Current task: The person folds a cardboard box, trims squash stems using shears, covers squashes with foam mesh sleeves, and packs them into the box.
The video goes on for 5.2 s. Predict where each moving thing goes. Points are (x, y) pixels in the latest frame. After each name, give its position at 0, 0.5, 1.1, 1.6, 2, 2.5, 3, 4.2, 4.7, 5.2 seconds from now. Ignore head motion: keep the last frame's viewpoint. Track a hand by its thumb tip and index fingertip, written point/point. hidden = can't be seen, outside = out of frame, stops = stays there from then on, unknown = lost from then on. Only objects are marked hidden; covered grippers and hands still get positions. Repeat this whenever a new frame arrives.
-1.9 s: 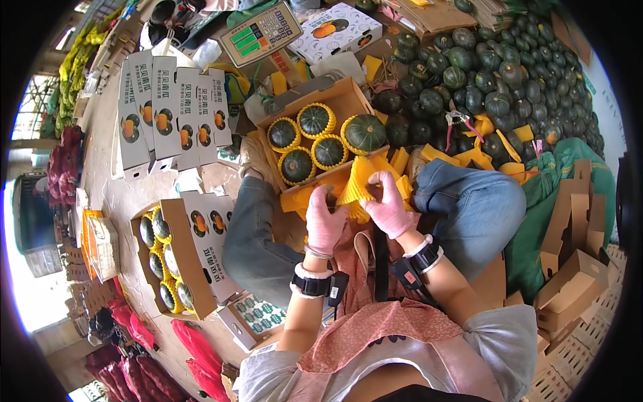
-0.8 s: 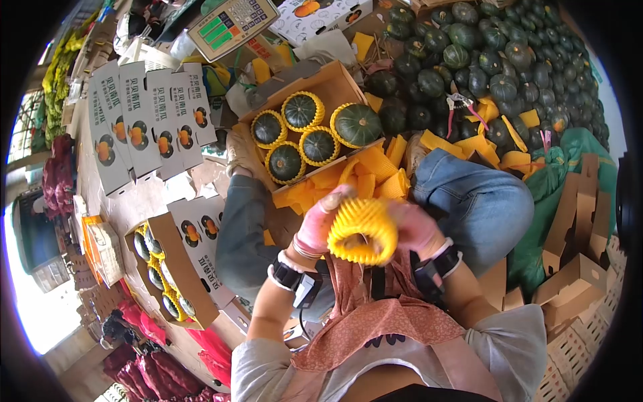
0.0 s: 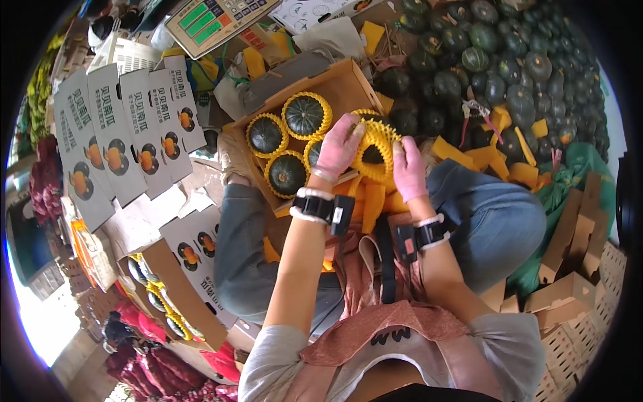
yellow foam mesh sleeve: (374, 149) (326, 152) (326, 157) (328, 155) (337, 153) (350, 80) (350, 93) (345, 85) outside outside
dark green squash: (376, 136) (324, 163) (323, 160) (324, 157) (333, 155) (347, 82) (346, 95) (345, 85) outside outside
cardboard box of sleeved squashes: (309, 136) (309, 136) (309, 136) (309, 136) (309, 136) (309, 136) (309, 136) (316, 124) (353, 18) outside
left hand: (359, 129)/(358, 124) (293, 151)/(291, 149) (305, 158)/(288, 144) (325, 185)/(300, 144) (332, 201)/(300, 146) (335, 118)/(310, 85) (325, 119)/(304, 92) (285, 196)/(269, 177) (326, 66)/(310, 57) (297, 38)/(296, 31)
right hand: (393, 143)/(397, 140) (328, 130)/(333, 128) (338, 145)/(335, 136) (347, 154)/(334, 133) (342, 154)/(356, 136) (323, 98)/(344, 52) (334, 115)/(323, 80) (392, 142)/(395, 124) (419, 18)/(419, 22) (365, 15)/(359, 13)

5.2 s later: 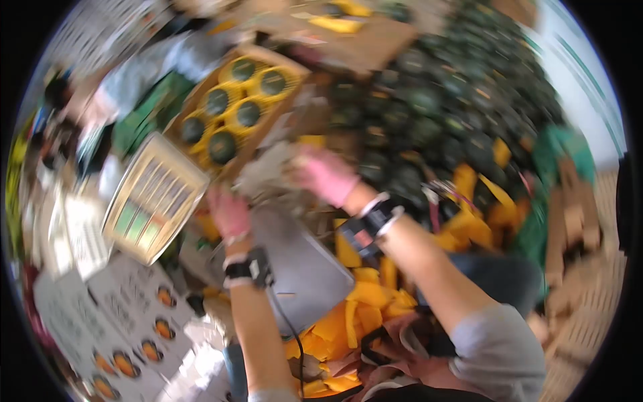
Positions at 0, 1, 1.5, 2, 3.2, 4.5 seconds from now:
open brown cardboard box: hidden (594, 301) outside (309, 325) (277, 280) (277, 280)
pink-handled pruning shears: (442, 195) (442, 195) (442, 195) (442, 195) (468, 186) (453, 170)
dark green squash: hidden hidden hidden hidden (419, 180) (275, 259)
green squash with orange patch: hidden hidden hidden hidden (423, 158) (418, 199)
left hand: (239, 194)/(235, 185) (403, 371)/(393, 352) outside (330, 367)/(328, 364) (430, 191)/(408, 168) (425, 208)/(401, 185)
right hand: (301, 157)/(293, 152) (590, 286)/(587, 284) (499, 381)/(499, 379) (528, 237)/(529, 217) (461, 198)/(472, 184) (430, 211)/(422, 180)

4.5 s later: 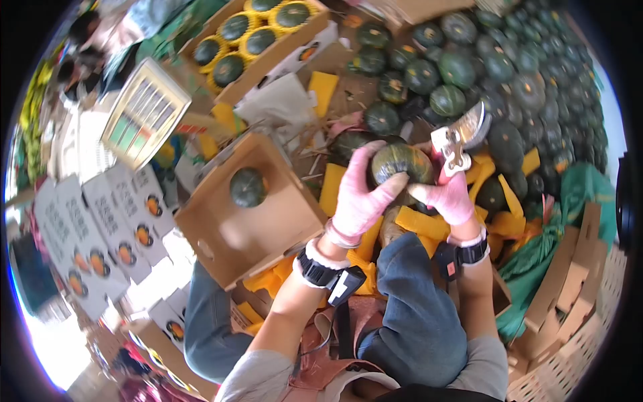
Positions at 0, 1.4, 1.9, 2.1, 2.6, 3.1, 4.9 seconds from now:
pink-handled pruning shears: (454, 149) (523, 300) (556, 288) (553, 242) (426, 104) (448, 95) (421, 142)
green squash with orange patch: (401, 169) (45, 288) hidden hidden hidden hidden hidden
light green striped squash: (447, 100) (447, 100) (447, 100) (447, 100) (448, 98) (427, 123) (285, 218)
left hand: (402, 182)/(385, 146) (51, 320)/(48, 302) (262, 307)/(246, 280) (316, 308)/(305, 280) (353, 267)/(349, 237) (407, 209)/(391, 164) (240, 219)/(207, 209)
right hand: (411, 188)/(414, 148) (511, 276)/(512, 261) (527, 267)/(532, 261) (522, 226)/(528, 225) (440, 112)/(441, 95) (432, 136)/(440, 114) (407, 170)/(414, 165)

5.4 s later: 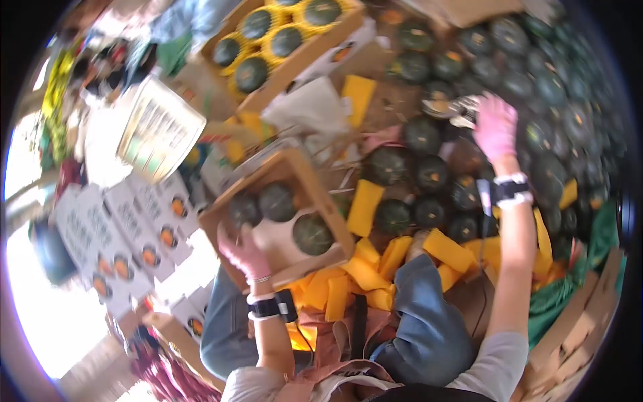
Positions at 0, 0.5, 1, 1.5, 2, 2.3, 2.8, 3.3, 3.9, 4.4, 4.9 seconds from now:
pink-handled pruning shears: (460, 110) (440, 226) (433, 234) (433, 223) (457, 220) (468, 188) (476, 98) (459, 109) (478, 125) (455, 128) (445, 220)
large dark green squash: (489, 119) (402, 213) (390, 237) (392, 236) (265, 253) (284, 243) stops
small mottled green squash: hidden hidden hidden hidden hidden hidden hidden hidden (461, 158) (456, 152) (409, 241)
left hand: (250, 227)/(227, 222) (387, 226)/(394, 175) (340, 235)/(393, 205) (367, 242)/(382, 202) (286, 260)/(253, 242) (304, 258)/(266, 234) (356, 284)/(344, 262) (352, 270)/(335, 246) (343, 263)/(322, 242) (376, 278)/(365, 248) (416, 256)/(402, 211)
right hand: (478, 123)/(482, 101) (427, 252)/(440, 210) (446, 254)/(462, 219) (444, 243)/(454, 227) (467, 237)/(480, 218) (472, 203)/(486, 191) (479, 113)/(488, 103) (466, 131)/(475, 109) (468, 148)/(474, 141) (456, 159)/(468, 143) (437, 259)/(436, 208)

